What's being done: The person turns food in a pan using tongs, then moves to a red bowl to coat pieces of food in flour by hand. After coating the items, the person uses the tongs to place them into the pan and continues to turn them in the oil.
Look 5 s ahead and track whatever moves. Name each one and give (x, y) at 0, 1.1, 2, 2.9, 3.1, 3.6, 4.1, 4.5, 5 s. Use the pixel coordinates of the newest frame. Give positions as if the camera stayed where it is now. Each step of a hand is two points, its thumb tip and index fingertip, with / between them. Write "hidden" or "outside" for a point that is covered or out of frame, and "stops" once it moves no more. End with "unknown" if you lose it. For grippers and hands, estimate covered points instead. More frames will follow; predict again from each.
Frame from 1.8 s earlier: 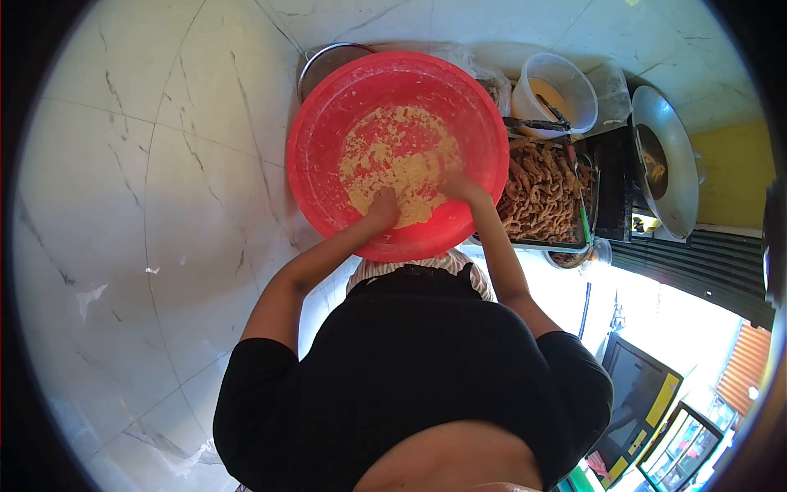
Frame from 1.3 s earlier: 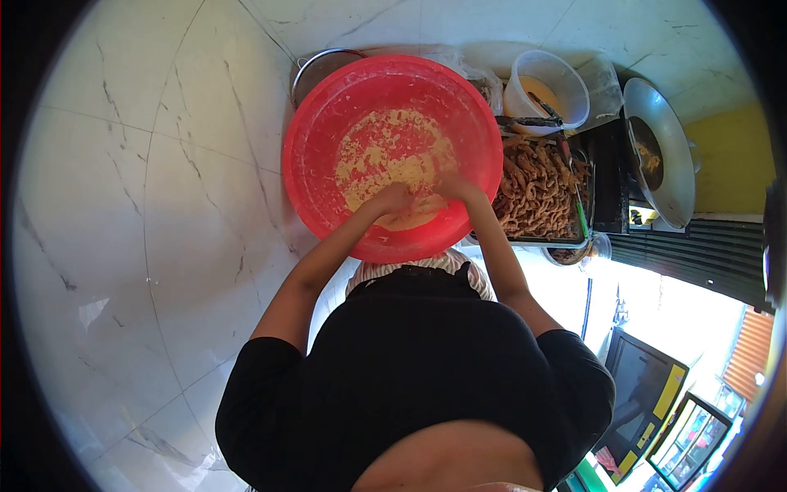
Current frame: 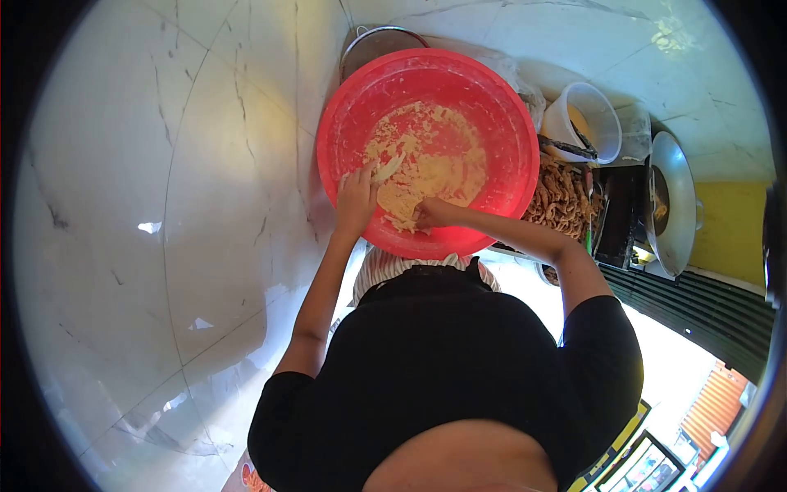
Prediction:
flour-coated chicken foot: (389, 169) (370, 159) (373, 159) (370, 158) (370, 158) (381, 159) hidden hidden hidden
flour-coated chicken piece: (407, 218) (409, 210) (417, 193) (428, 171) (426, 141) (430, 134) (435, 127) (413, 143) (415, 138)
left hand: (376, 181)/(374, 162) (362, 172)/(355, 162) (365, 173)/(359, 162) (361, 173)/(354, 163) (362, 172)/(355, 162) (371, 166)/(370, 156) (375, 141)/(375, 139) (400, 133)/(400, 139) (398, 140)/(382, 128)
right hand: (418, 226)/(418, 224) (421, 220)/(419, 213) (428, 200)/(429, 195) (441, 191)/(440, 180) (427, 154)/(433, 149) (387, 170)/(390, 162) (436, 144)/(436, 137) (421, 145)/(419, 134) (420, 137)/(423, 129)

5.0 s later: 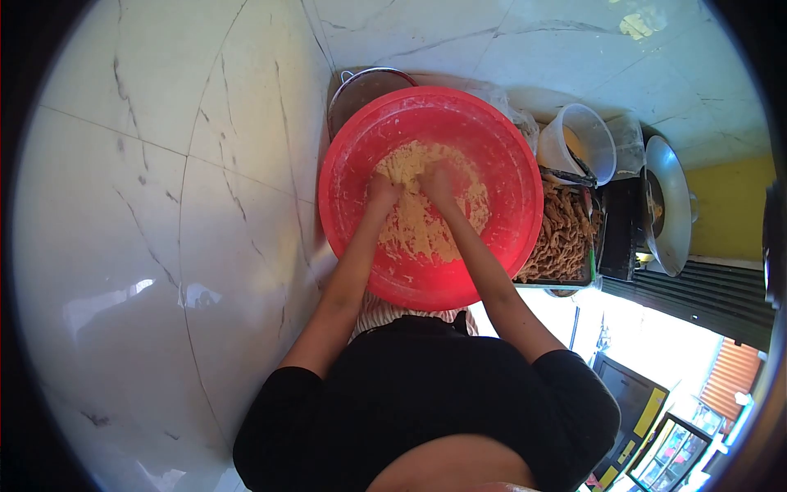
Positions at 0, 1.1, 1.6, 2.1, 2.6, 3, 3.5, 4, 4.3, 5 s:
flour-coated chicken foot: hidden (364, 151) (368, 150) (367, 151) (371, 154) (372, 156) (371, 170) (376, 206) (366, 211) (368, 209)
flour-coated chicken piece: (414, 182) (422, 152) (418, 161) (415, 171) (418, 152) (408, 218) (430, 234) (452, 150) (453, 176) (390, 192)
left hand: (397, 185)/(378, 173) (369, 167)/(364, 159) (374, 162)/(371, 155) (373, 163)/(371, 156) (377, 166)/(374, 159) (377, 167)/(375, 160) (376, 184)/(370, 174) (381, 223)/(372, 209) (374, 229)/(363, 217) (376, 227)/(363, 217)
right hand: (420, 180)/(422, 171) (438, 159)/(433, 154) (374, 199)/(370, 202) (426, 179)/(425, 177) (429, 155)/(421, 160) (415, 225)/(410, 225) (438, 238)/(446, 234) (468, 154)/(465, 147) (468, 190)/(465, 186) (402, 202)/(397, 197)

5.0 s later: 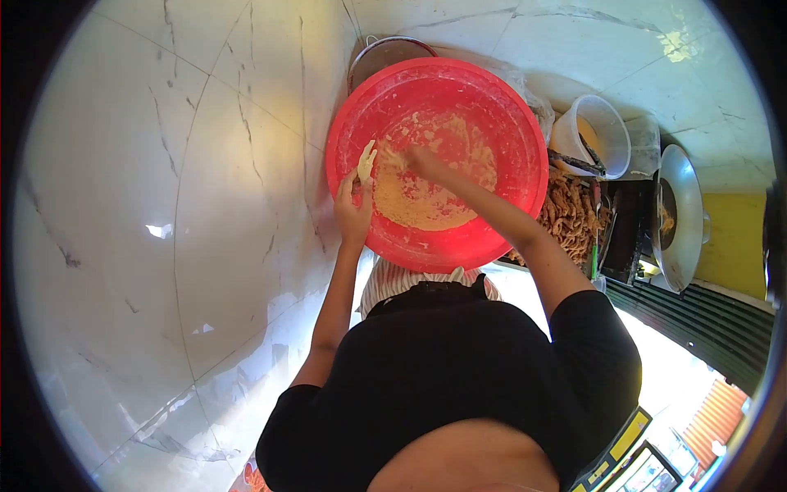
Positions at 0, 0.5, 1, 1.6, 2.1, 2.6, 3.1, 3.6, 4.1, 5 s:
flour-coated chicken foot: (365, 162) (367, 163) (370, 162) (370, 163) (370, 164) (398, 166) (417, 177) hidden hidden (378, 161)
flour-coated chicken piece: (395, 155) (400, 207) (402, 220) (396, 141) (414, 223) (431, 200) (479, 174) (481, 170) (480, 168) (388, 228)
left hand: (370, 180)/(360, 170) (369, 180)/(359, 169) (371, 180)/(361, 168) (370, 181)/(362, 169) (371, 181)/(362, 168) (388, 177)/(385, 165) (404, 180)/(404, 175) (460, 227)/(460, 225) (414, 195)/(407, 187) (374, 178)/(371, 165)
right hand: (405, 166)/(401, 161) (409, 219)/(408, 211) (404, 223)/(409, 221) (402, 143)/(403, 136) (418, 226)/(414, 223) (442, 216)/(433, 202) (489, 187)/(484, 172) (487, 181)/(485, 169) (491, 178)/(489, 168) (389, 231)/(395, 225)

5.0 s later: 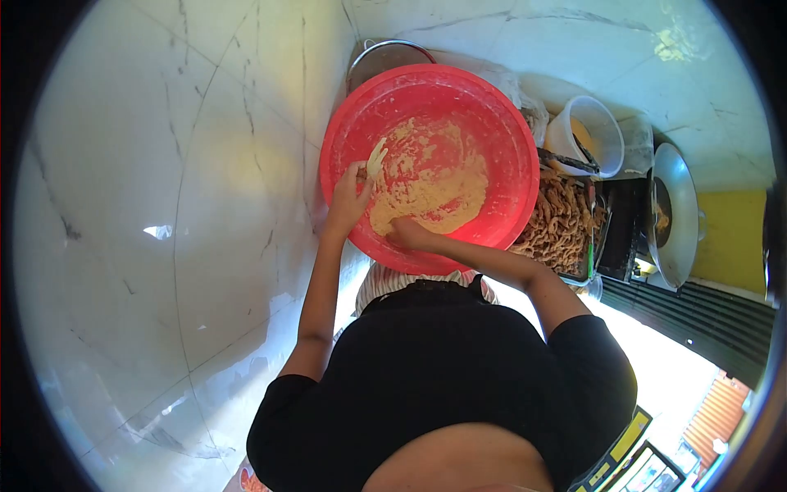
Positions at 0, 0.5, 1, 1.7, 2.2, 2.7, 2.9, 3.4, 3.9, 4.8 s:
flour-coated chicken foot: (375, 161) (356, 157) stops
flour-coated chicken piece: (385, 229) (420, 132) (385, 206) (401, 208) (410, 165) (400, 229) (405, 236) (437, 186) (440, 206) (399, 225)
left hand: (372, 178)/(369, 165) (354, 175)/(349, 163) stops
right hand: (386, 232)/(392, 226) (422, 141)/(419, 137) (398, 212)/(390, 207) (404, 209)/(402, 212) (417, 171)/(417, 157) (409, 236)/(399, 223) (416, 250)/(413, 237) (450, 202)/(438, 189) (457, 214)/(451, 208) (407, 229)/(414, 228)

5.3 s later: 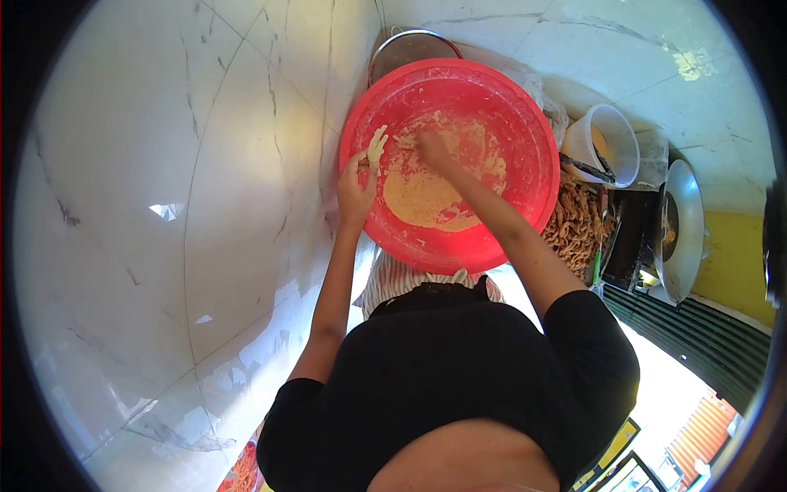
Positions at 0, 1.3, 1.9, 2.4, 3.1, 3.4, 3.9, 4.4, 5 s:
flour-coated chicken piece: (408, 139) (423, 171) (408, 186) (454, 153) (460, 130) (429, 124) (398, 198) (399, 208) (401, 221)
right hand: (415, 151)/(412, 147) (425, 181)/(423, 174) (423, 196)/(418, 191) (467, 167)/(466, 164) (464, 140)/(467, 135) (441, 135)/(439, 128) (411, 202)/(409, 199) (405, 167)/(399, 163) (406, 234)/(410, 223)

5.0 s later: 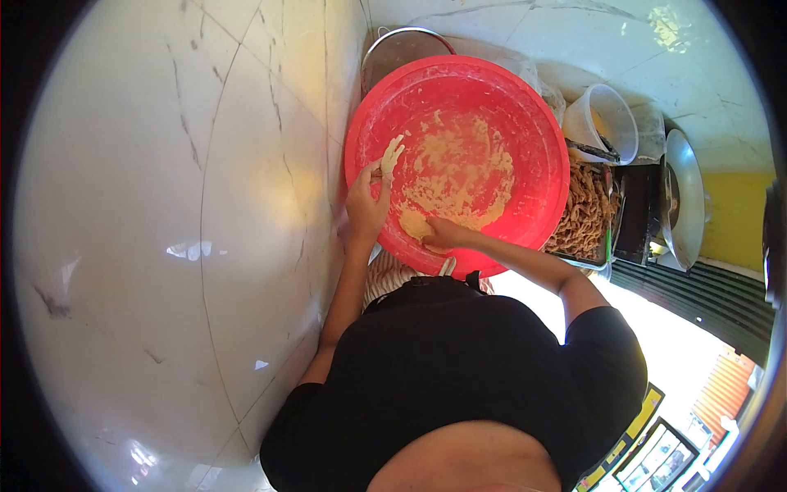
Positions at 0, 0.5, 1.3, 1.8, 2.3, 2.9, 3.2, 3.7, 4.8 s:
flour-coated chicken foot: (390, 157) hidden hidden (494, 198) (454, 209) (430, 191) (427, 189) (425, 188) (420, 187)
flour-coated chicken piece: (416, 226) (473, 176) (509, 156) (499, 157) (474, 156) (428, 229) (438, 235) (434, 153) (438, 228)
left hand: (388, 177)/(381, 164) (408, 181)/(406, 181) (514, 215)/(500, 202) (496, 207)/(488, 210) (449, 218)/(433, 213) (430, 205)/(414, 197) (427, 205)/(411, 195) stops
right hand: (423, 240)/(425, 227) (477, 191)/(478, 180) (512, 169)/(516, 159) (507, 172)/(509, 161) (489, 173)/(486, 161) (436, 241)/(437, 232) (445, 244)/(450, 236) (430, 178)/(431, 167) (446, 238)/(450, 230)

